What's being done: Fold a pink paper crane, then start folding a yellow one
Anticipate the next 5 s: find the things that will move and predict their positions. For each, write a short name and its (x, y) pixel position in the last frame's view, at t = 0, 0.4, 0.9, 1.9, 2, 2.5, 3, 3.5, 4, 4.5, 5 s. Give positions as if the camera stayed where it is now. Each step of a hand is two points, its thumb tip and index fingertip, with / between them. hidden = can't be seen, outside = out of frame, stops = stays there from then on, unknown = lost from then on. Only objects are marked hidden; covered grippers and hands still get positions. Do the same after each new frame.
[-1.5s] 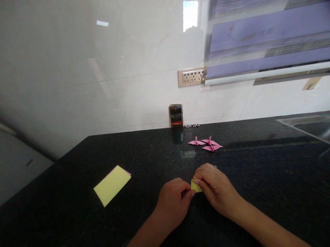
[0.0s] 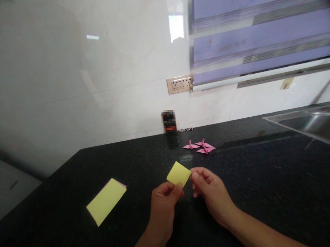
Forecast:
small folded yellow origami paper: (178, 174) (182, 176) (191, 183) (183, 182) (182, 181) (185, 183) (185, 175) (183, 176) (178, 185) (183, 187) (180, 180)
left hand: (182, 185)/(183, 194) (186, 186)/(187, 198) (193, 194)/(192, 204) (178, 182)/(183, 191) (180, 183)/(183, 190) (185, 187)/(185, 199) (186, 188)/(188, 186) (184, 186)/(187, 188) (186, 188)/(187, 187) (180, 186)/(183, 186) (176, 179)/(182, 183)
right hand: (193, 174)/(191, 178) (193, 174)/(195, 182) (189, 183)/(191, 184) (186, 183)/(192, 192) (187, 182)/(192, 190) (190, 175)/(190, 179) (191, 175)/(188, 169) (191, 176)/(188, 170) (188, 179)/(187, 175) (187, 185)/(188, 173) (188, 183)/(191, 176)

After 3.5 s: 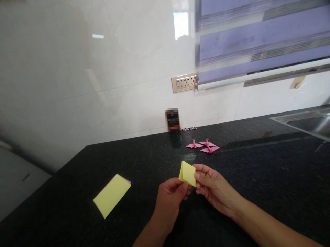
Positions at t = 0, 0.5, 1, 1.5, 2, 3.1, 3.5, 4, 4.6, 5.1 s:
small folded yellow origami paper: (188, 174) (183, 183) (188, 185) (185, 178) (183, 179) (182, 175) (185, 175) (186, 177) stops
left hand: (188, 183)/(192, 186) (190, 185)/(192, 185) (185, 184)/(187, 184) (181, 177)/(186, 181) (181, 176)/(184, 183) (181, 178)/(187, 182) (184, 179)/(191, 183) (191, 186)/(195, 188) (191, 185)/(195, 189) (191, 185)/(195, 192)
right hand: (196, 174)/(193, 168) (193, 177)/(191, 174) (192, 182)/(193, 171) (193, 181)/(196, 174) (202, 181)/(188, 172) (195, 182)/(191, 183) (194, 180)/(194, 181) (192, 181)/(195, 179) (193, 179)/(193, 178) (193, 178)/(194, 181)

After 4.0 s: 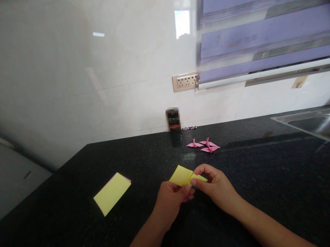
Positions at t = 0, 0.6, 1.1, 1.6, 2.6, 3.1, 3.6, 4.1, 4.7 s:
small folded yellow origami paper: (186, 176) (187, 177) (186, 177) (186, 175) (185, 175) (182, 174) (189, 177) (192, 183) (182, 180)
left hand: (191, 184)/(195, 187) (191, 183)/(195, 188) (191, 183)/(195, 191) (188, 181)/(192, 186) (186, 182)/(188, 189) (184, 181)/(186, 189) (184, 178)/(184, 190) (184, 178)/(184, 174) (178, 176)/(183, 179)
right hand: (192, 180)/(195, 178) (193, 177)/(194, 176) (193, 177)/(194, 179) (195, 174)/(195, 180) (194, 184)/(195, 187) (196, 182)/(196, 181) (196, 175)/(196, 186) (196, 179)/(195, 184) (199, 184)/(185, 177)

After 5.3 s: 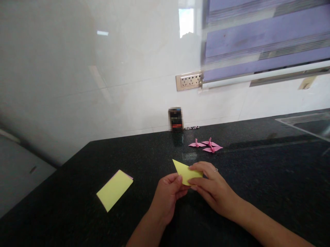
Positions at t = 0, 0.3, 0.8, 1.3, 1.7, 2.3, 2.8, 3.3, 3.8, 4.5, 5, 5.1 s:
small folded yellow origami paper: (186, 174) (187, 173) (190, 175) (190, 176) (190, 176) (191, 176) (193, 176) (193, 177) (191, 174) (187, 171) (196, 178) (195, 177)
left hand: (184, 176)/(189, 177) (186, 178)/(192, 178) (190, 179)/(196, 182) (193, 183)/(196, 191) (193, 183)/(196, 193) (192, 183)/(196, 194) (194, 184)/(196, 192) (196, 187)/(198, 199) (194, 184)/(197, 196) (189, 181)/(192, 193) (196, 189)/(198, 201) (195, 186)/(197, 197)
right hand: (197, 185)/(190, 184) (197, 179)/(194, 180) (196, 175)/(196, 177) (196, 176)/(196, 179) (197, 176)/(197, 177) (196, 174)/(194, 178) (200, 173)/(198, 179) (199, 174)/(198, 180) (191, 184)/(190, 183) (207, 161)/(207, 165) (198, 174)/(200, 185) (198, 173)/(200, 185)

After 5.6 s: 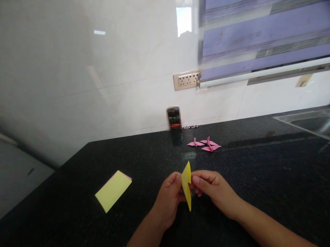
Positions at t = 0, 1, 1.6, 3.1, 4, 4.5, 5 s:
small folded yellow origami paper: (187, 184) (188, 184) (199, 189) (200, 187) (194, 175) (196, 179) (185, 174)
left hand: (182, 174)/(188, 184) (182, 175)/(188, 184) (189, 182)/(189, 189) (192, 187)/(193, 194) (197, 188)/(198, 194) (198, 190)/(195, 194) (192, 183)/(192, 186)
right hand: (193, 179)/(184, 180) (191, 181)/(185, 179) (190, 192)/(194, 188) (194, 180)/(189, 169) (192, 177)/(192, 182) (196, 171)/(196, 179) (191, 180)/(191, 185)

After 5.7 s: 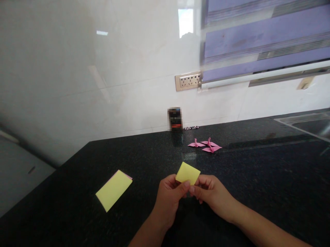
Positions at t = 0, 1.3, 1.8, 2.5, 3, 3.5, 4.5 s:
small folded yellow origami paper: (188, 174) (194, 180) (189, 176) (190, 183) (190, 188) (185, 182) (184, 180)
left hand: (189, 181)/(189, 184) (198, 192)/(198, 195) (194, 183)/(195, 183) (189, 181)/(190, 184) (190, 182)/(191, 186) (180, 175)/(184, 178) (180, 174)/(184, 173)
right hand: (188, 189)/(189, 194) (192, 184)/(195, 188) (192, 181)/(194, 183) (191, 181)/(192, 185) (193, 179)/(191, 180) (192, 182)/(195, 179) (195, 182)/(192, 175)

